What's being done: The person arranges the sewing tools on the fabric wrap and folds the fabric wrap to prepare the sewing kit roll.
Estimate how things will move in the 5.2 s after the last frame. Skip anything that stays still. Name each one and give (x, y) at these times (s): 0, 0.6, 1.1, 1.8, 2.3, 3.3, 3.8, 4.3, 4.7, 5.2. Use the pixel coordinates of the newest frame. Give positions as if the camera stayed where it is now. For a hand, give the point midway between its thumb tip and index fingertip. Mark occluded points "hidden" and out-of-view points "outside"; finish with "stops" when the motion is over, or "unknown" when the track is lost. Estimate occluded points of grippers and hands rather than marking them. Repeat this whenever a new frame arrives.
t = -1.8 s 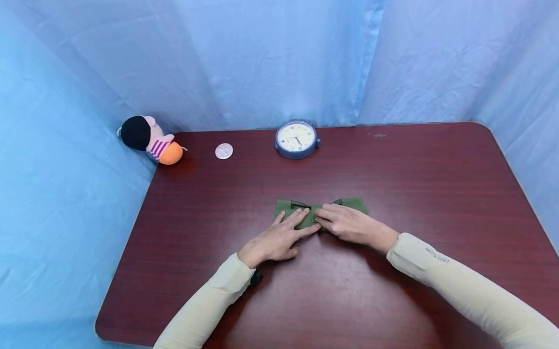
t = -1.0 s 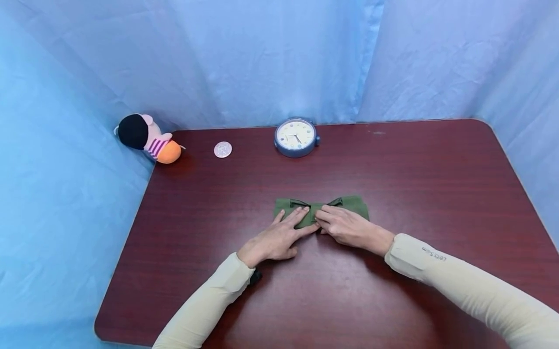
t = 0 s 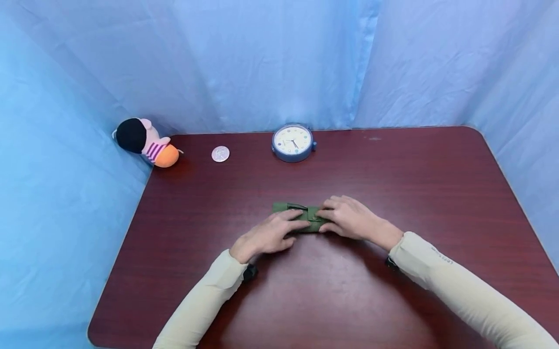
green fabric sewing kit wrap: (318, 217) (318, 219) (318, 221) (320, 228) (320, 229) (324, 231) (325, 225) stops
left hand: (307, 229) (301, 208) (300, 212) (298, 218) (291, 221) (292, 234) (292, 229) (287, 231) (287, 228) (290, 221)
right hand: (321, 221) (336, 205) (340, 212) (346, 217) (352, 216) (355, 229) (358, 222) (361, 227) (360, 223) (360, 220)

